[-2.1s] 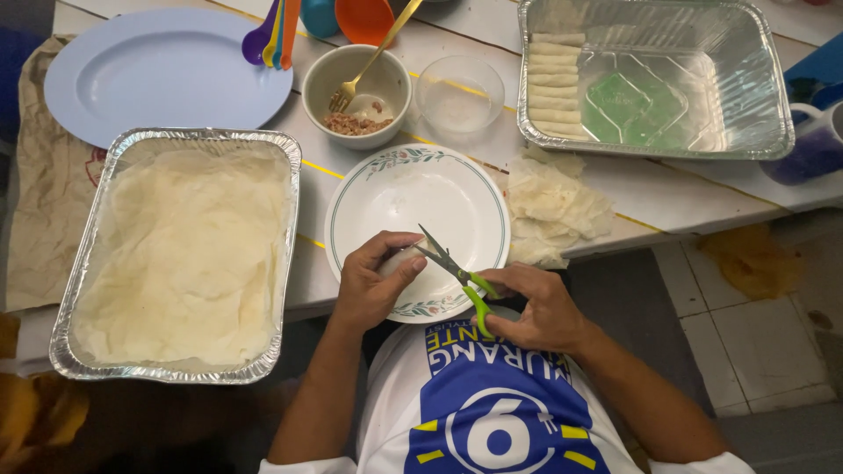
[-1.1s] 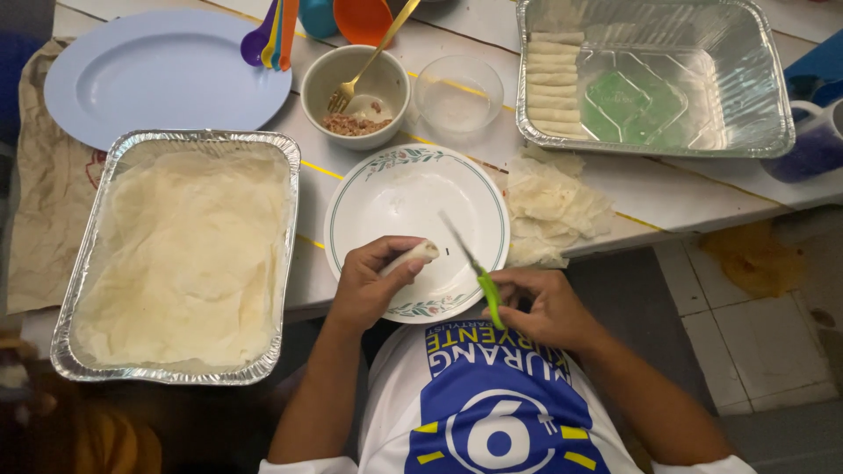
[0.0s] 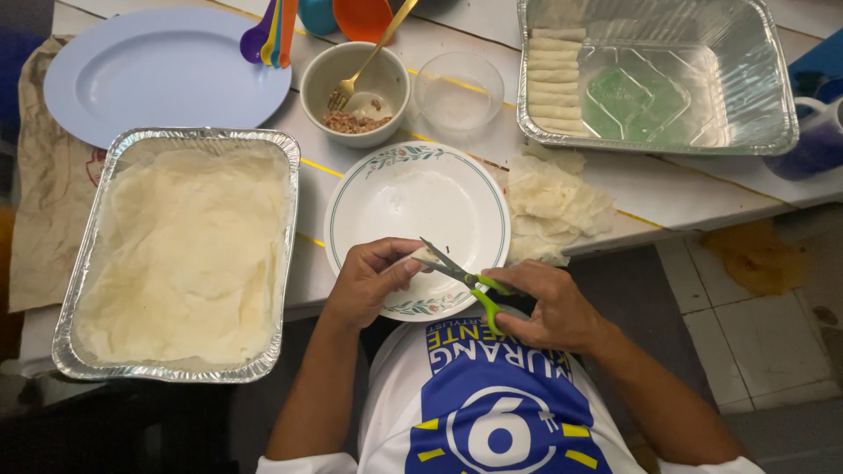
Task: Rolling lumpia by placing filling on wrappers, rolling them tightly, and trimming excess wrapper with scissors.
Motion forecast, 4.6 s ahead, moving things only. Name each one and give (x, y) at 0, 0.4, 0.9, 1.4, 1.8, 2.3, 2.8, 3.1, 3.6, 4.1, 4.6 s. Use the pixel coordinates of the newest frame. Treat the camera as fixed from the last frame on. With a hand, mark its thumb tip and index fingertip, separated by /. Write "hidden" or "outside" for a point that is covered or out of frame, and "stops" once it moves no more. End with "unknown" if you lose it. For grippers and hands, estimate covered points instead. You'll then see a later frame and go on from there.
green-handled scissors: (470, 280) (469, 284) (468, 287) (476, 285) (505, 261) (577, 200) (618, 199) (613, 201) (626, 197) (638, 192) (638, 191)
rolled lumpia: (415, 259) (416, 264) (419, 264) (424, 256) (422, 250) (410, 241) (399, 239) (392, 234) (385, 231) (385, 227) (392, 222)
left hand: (418, 263)/(428, 247) (419, 267)/(426, 254) (421, 268)/(428, 255) (429, 257)/(438, 245) (427, 254)/(436, 237) (413, 239)/(425, 228) (399, 228)/(407, 220) (389, 220)/(397, 212) (381, 222)/(380, 210) (377, 217)/(373, 207) (390, 220)/(376, 206)
right hand: (493, 313)/(484, 270) (493, 317)/(484, 275) (490, 318)/(478, 278) (492, 322)/(479, 286) (505, 299)/(504, 261) (591, 246)/(600, 207) (635, 231)/(639, 194) (635, 236)/(640, 198) (652, 229)/(658, 204) (667, 218)/(667, 187) (645, 196)/(634, 174)

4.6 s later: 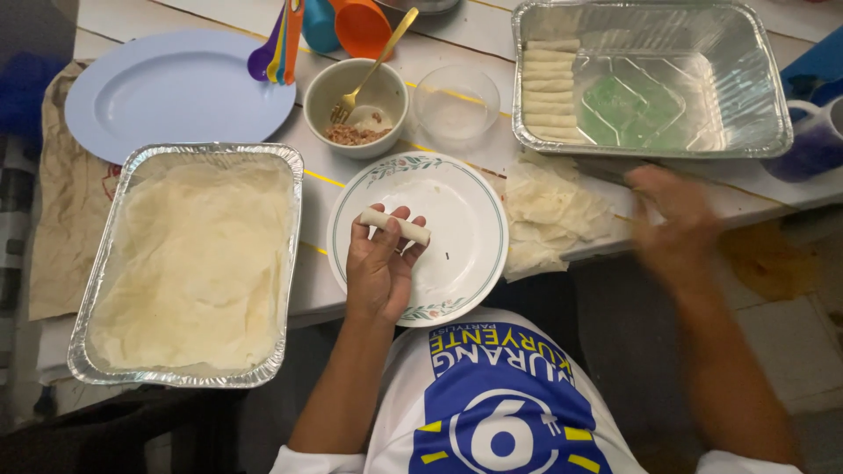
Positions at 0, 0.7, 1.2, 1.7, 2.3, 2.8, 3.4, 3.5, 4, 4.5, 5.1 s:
rolled lumpia: (395, 226) (430, 257) (437, 268) (443, 280) (449, 268) (435, 269) (453, 287) (454, 286) (447, 285) (447, 273) (428, 281)
left hand: (393, 224)/(379, 211) (437, 263)/(413, 247) (448, 285)/(421, 233) (446, 300)/(433, 258) (454, 298)/(422, 235) (444, 276)/(441, 248) (454, 297)/(466, 298) (456, 290)/(466, 299) (457, 294)/(454, 267) (449, 281)/(445, 264) (432, 289)/(431, 261)
right hand: (644, 197)/(632, 176) (443, 268)/(442, 251) (452, 274)/(450, 264) (458, 289)/(458, 270) (469, 269)/(455, 263) (451, 276)/(436, 269) (450, 302)/(436, 273) (451, 296)/(439, 273) (451, 286)/(445, 268) (454, 278)/(460, 239) (452, 276)/(458, 266)

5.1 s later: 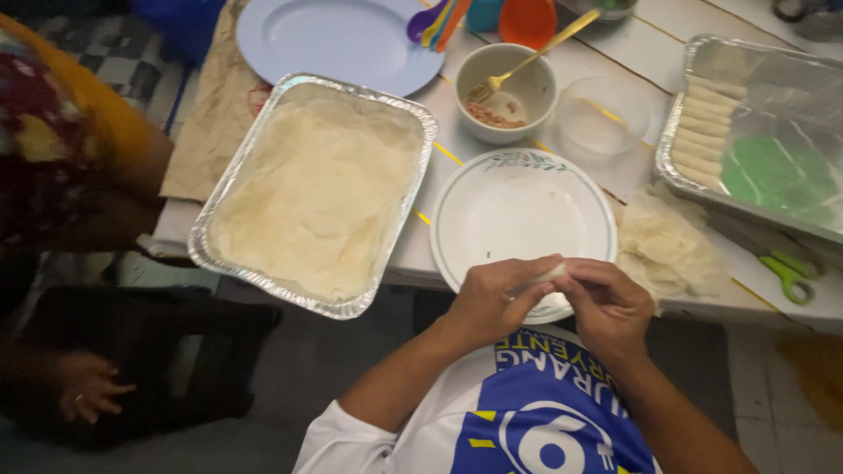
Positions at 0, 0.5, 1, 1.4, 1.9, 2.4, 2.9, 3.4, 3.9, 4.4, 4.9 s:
rolled lumpia: (543, 276) (543, 275) (542, 275) (547, 277) (545, 284) (541, 279) (529, 266) (525, 267) (516, 264) stops
left hand: (555, 284)/(564, 257) (550, 290)/(553, 262) (553, 290)/(555, 263) (552, 290)/(557, 263) (548, 294)/(553, 239) (544, 289)/(554, 269) (534, 274)/(542, 251) (531, 276)/(537, 241) (522, 274)/(523, 248) (516, 271)/(516, 248) (522, 269)/(523, 251)
right hand: (562, 279)/(571, 272) (558, 294)/(574, 273) (558, 280)/(563, 276) (558, 288)/(568, 274) (550, 295)/(561, 262) (556, 286)/(559, 272) (544, 284)/(552, 245) (540, 277)/(542, 253) (600, 172)/(616, 141) (585, 154)/(596, 144) (533, 270)/(534, 234)

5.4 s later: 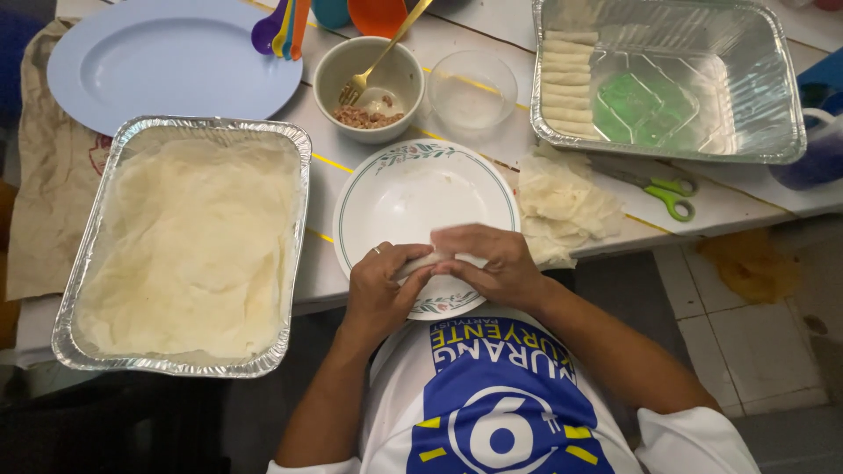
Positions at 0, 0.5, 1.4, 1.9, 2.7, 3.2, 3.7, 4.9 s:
rolled lumpia: (421, 263) (422, 266) (431, 271) (437, 269) (439, 269) (441, 267) (444, 271) (433, 244)
left hand: (433, 267)/(426, 252) (436, 267)/(433, 252) (443, 276)/(441, 253) (445, 278)/(444, 258) (449, 277)/(451, 259) (449, 275)/(453, 260) (461, 276)/(464, 265) (430, 234)/(429, 227)
right hand: (436, 268)/(433, 246) (441, 267)/(435, 254) (451, 273)/(450, 246) (451, 279)/(455, 245) (457, 277)/(465, 259) (456, 269)/(460, 257) (456, 281)/(447, 250) (474, 268)/(477, 215)

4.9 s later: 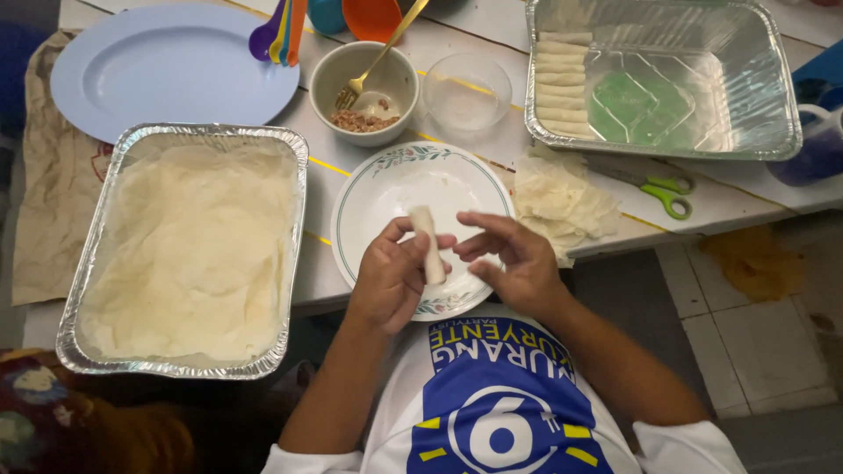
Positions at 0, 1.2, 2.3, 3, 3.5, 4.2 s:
rolled lumpia: (428, 245) (451, 257) (436, 255) (444, 253) (453, 244) (444, 241)
left hand: (425, 235)/(424, 229) (451, 267)/(440, 244) (461, 255)/(436, 253) (462, 252)/(444, 250) (468, 251)/(457, 236) (452, 232)/(446, 221)
right hand: (468, 267)/(470, 216) (467, 272)/(461, 251) (447, 273)/(450, 251) (448, 259)/(450, 242) (465, 245)/(466, 230) (446, 286)/(463, 234)

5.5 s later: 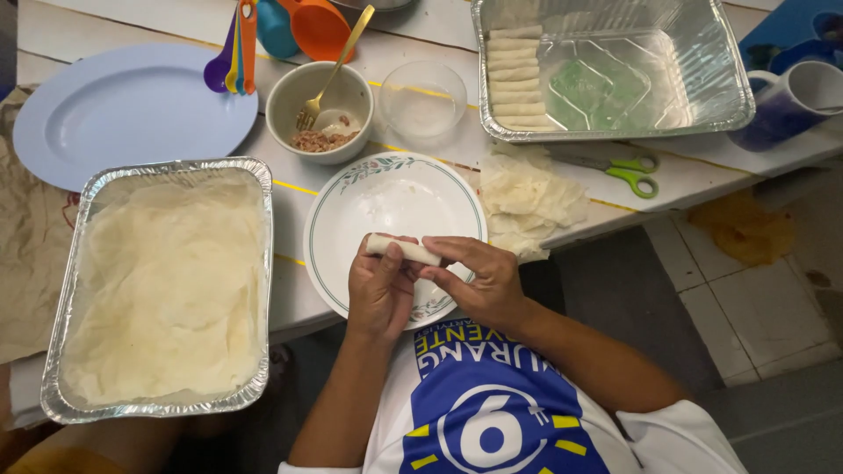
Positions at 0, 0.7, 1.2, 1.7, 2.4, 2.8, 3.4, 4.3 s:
rolled lumpia: (403, 250) (401, 251) (402, 260) (420, 258) (417, 263) (418, 267) (416, 271) (406, 268)
left hand: (394, 245)/(394, 241) (406, 249)/(390, 237) (420, 258)/(401, 249) (428, 266)/(417, 252) (428, 268)/(420, 250) (431, 276)/(428, 255) (429, 279)/(429, 258) (420, 275)/(423, 255)
right hand: (424, 272)/(426, 241) (424, 282)/(423, 241) (410, 283)/(412, 245) (423, 266)/(431, 231) (424, 264)/(426, 256) (429, 268)/(437, 255) (435, 278)/(442, 246) (561, 220)/(568, 208)

